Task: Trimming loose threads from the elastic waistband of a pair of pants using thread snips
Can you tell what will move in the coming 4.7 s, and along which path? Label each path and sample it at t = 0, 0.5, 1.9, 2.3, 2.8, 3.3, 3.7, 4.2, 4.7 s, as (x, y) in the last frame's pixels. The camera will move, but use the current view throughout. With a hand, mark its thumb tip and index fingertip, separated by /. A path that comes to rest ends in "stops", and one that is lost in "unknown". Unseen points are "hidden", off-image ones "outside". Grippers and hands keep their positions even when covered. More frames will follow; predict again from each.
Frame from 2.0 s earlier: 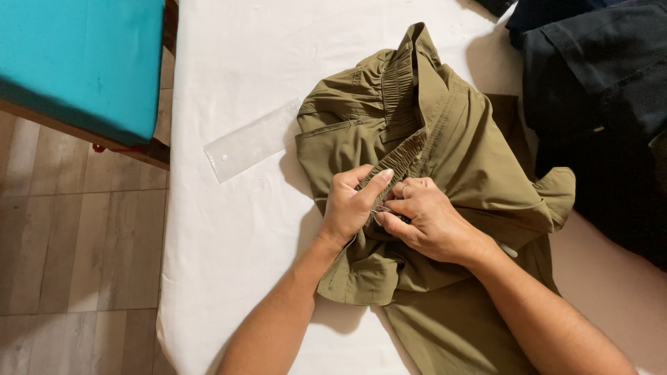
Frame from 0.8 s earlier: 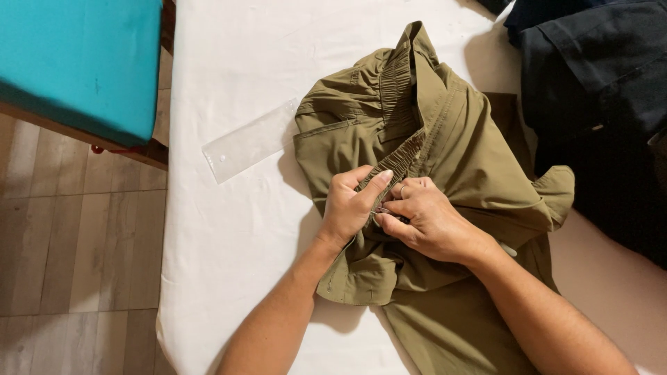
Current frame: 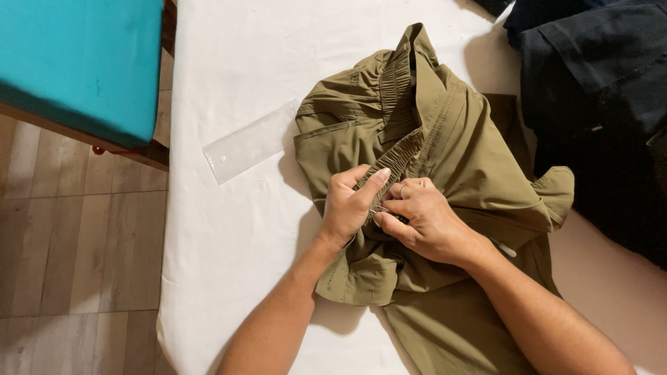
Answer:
small metal thread snips: (382, 209) (381, 208) (386, 207) (385, 207) (384, 207) (385, 203) (402, 176) (406, 157) (414, 159)
left hand: (382, 172)/(385, 181) (382, 172)/(384, 181) (382, 172)/(385, 180) (383, 172)/(385, 179) (383, 171)/(385, 180) (383, 169)/(385, 177) (388, 162)/(390, 172) (386, 204)/(392, 190) (386, 201)/(382, 197)
right hand: (378, 219)/(399, 229) (379, 216)/(394, 226) (381, 214)/(398, 226) (381, 215)/(397, 226) (379, 215)/(398, 226) (382, 210)/(396, 224) (401, 179)/(403, 208) (410, 161)/(406, 181) (418, 162)/(413, 184)

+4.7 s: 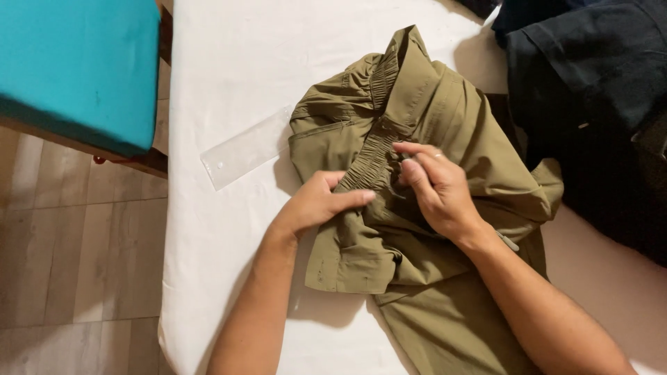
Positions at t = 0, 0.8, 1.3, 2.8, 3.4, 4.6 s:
small metal thread snips: (404, 158) (378, 193) (369, 208) (363, 203) stops
left hand: (379, 201)/(375, 197) (361, 216)/(362, 202) (359, 216)/(360, 200) (355, 213)/(357, 199) (353, 217)/(357, 200) (347, 219)/(357, 202)
right hand: (408, 162)/(405, 183) (377, 195)/(392, 210) (365, 216)/(379, 222) (359, 209)/(371, 214) stops

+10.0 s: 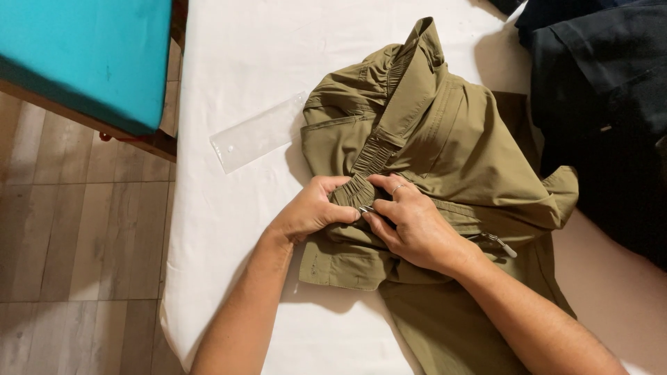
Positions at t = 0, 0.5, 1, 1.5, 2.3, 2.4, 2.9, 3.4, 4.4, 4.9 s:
small metal thread snips: (368, 209) (367, 209) (372, 202) (370, 208) (368, 207) (369, 207) (372, 200) (370, 209) (361, 209) (356, 216)
left hand: (365, 219)/(372, 199) (363, 217)/(371, 196) (363, 219)/(372, 198) (364, 222)/(372, 199) (366, 221)/(372, 196) (366, 219)/(371, 195) (364, 218)/(370, 195) (359, 223)/(373, 197) (352, 228)/(353, 213) (349, 224)/(353, 210)
right hand: (368, 217)/(377, 216) (367, 216)/(373, 215) (370, 211)/(381, 214) (370, 215)/(379, 218) (368, 214)/(379, 217) (367, 214)/(378, 216) (370, 208)/(381, 213) (369, 215)/(379, 219) (358, 215)/(371, 220) (354, 222)/(364, 225)

